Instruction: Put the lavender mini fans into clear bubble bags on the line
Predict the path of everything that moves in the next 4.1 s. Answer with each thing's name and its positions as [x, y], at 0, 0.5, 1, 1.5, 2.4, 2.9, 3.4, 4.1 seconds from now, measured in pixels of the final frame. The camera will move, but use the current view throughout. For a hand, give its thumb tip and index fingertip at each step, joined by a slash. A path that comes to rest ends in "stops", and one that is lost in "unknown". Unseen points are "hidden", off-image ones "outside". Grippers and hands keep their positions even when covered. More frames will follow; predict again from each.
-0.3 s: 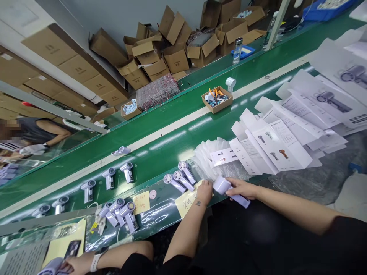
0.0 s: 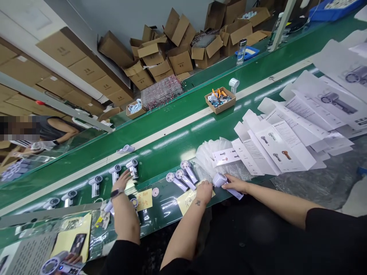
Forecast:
lavender mini fan: [227, 186] [235, 189] [258, 214] [273, 210] [287, 229] [323, 258] [234, 195] [172, 152]
clear bubble bag: [204, 176] [192, 176] [215, 192] [217, 187] [261, 213] [278, 225] [218, 186] [168, 153]
white fan retail box: [279, 144] [279, 144] [279, 144] [279, 144] [279, 144] [279, 144] [282, 144] [192, 115]
left hand: [208, 188]/[211, 187] [197, 187]/[194, 188] [219, 199]/[220, 199] [237, 219]/[243, 214] [249, 214]/[247, 215] [275, 227]/[271, 202] [204, 185]/[200, 178] [161, 156]/[159, 155]
right hand: [223, 187]/[219, 180] [231, 188]/[223, 179] [247, 209]/[235, 198] [253, 206]/[239, 190] [276, 207]/[283, 210] [276, 200]/[277, 204] [288, 133]/[294, 135] [190, 118]/[195, 106]

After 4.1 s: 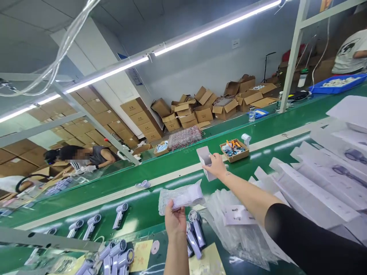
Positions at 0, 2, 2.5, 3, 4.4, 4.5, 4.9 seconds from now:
lavender mini fan: [197, 227] [191, 215] [199, 207] [255, 253] outside outside outside
white fan retail box: [206, 163] hidden [233, 167] stops
left hand: [173, 200]/[172, 199] [203, 229]/[198, 221] [178, 229]/[181, 229] unknown

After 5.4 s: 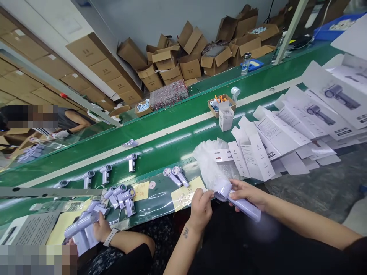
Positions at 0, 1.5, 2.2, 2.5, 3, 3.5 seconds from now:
lavender mini fan: [236, 200] [234, 192] [185, 192] [187, 189] [205, 194] [210, 188]
clear bubble bag: [211, 171] [234, 191] [181, 190] [183, 189] [202, 195] [210, 188]
white fan retail box: [257, 150] [257, 150] [245, 145] [214, 182] [222, 183] [214, 186]
left hand: [209, 196]/[215, 194] [237, 200]/[228, 185] [171, 193]/[167, 191] [170, 195]/[168, 193] [188, 200]/[184, 198] [205, 181]/[201, 183]

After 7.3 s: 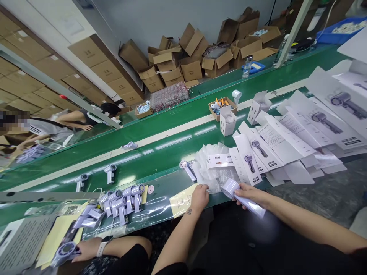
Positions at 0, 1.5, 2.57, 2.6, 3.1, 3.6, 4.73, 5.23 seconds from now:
lavender mini fan: [243, 198] [251, 210] [232, 187] [239, 191] [205, 184] [216, 180] [240, 191] hidden
clear bubble bag: [205, 177] [215, 203] [230, 187] [237, 190] [203, 183] [212, 180] [240, 191] hidden
white fan retail box: [247, 159] [247, 159] [247, 159] [247, 159] [241, 156] [236, 181] [246, 189] [209, 114]
left hand: [205, 191]/[209, 189] [235, 213]/[237, 205] [235, 198]/[228, 185] [232, 194]/[227, 186] [193, 183]/[191, 183] [204, 183]/[200, 184] [240, 204]/[246, 196] [190, 172]/[183, 174]
right hand: [234, 190]/[233, 189] [240, 203]/[239, 196] [233, 175]/[234, 178] [231, 170]/[231, 170] [237, 161]/[242, 157] [233, 192]/[228, 177] [247, 200]/[237, 186] [216, 120]/[211, 111]

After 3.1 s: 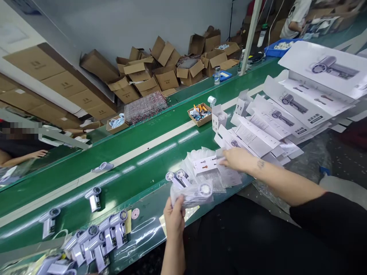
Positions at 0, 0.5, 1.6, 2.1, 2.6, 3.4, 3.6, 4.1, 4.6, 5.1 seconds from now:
lavender mini fan: [194, 194] [204, 187] [228, 193] hidden hidden hidden hidden hidden hidden hidden
lavender mini fan: [174, 180] [174, 180] hidden [174, 183] [166, 184] [272, 178] [283, 196] [261, 186] [259, 188] [257, 193]
clear bubble bag: [192, 194] [201, 188] [228, 193] hidden hidden hidden hidden hidden hidden hidden
clear bubble bag: hidden hidden hidden hidden hidden hidden [230, 177] [244, 177] [248, 178] [247, 180]
white fan retail box: [224, 159] [225, 183] [234, 190] [188, 122] [198, 127] [216, 122] stops
left hand: [182, 197]/[179, 197] [192, 194]/[189, 195] [229, 206]/[234, 197] [178, 184]/[171, 187] [168, 185]/[170, 185] unknown
right hand: [221, 164]/[225, 159] [222, 195]/[215, 181] [235, 200]/[224, 189] [196, 127]/[190, 119] [206, 126]/[201, 122] [272, 175]/[255, 169] [280, 193]/[266, 188] [262, 184]/[250, 175] [252, 181]/[251, 182] [252, 185]/[250, 187]

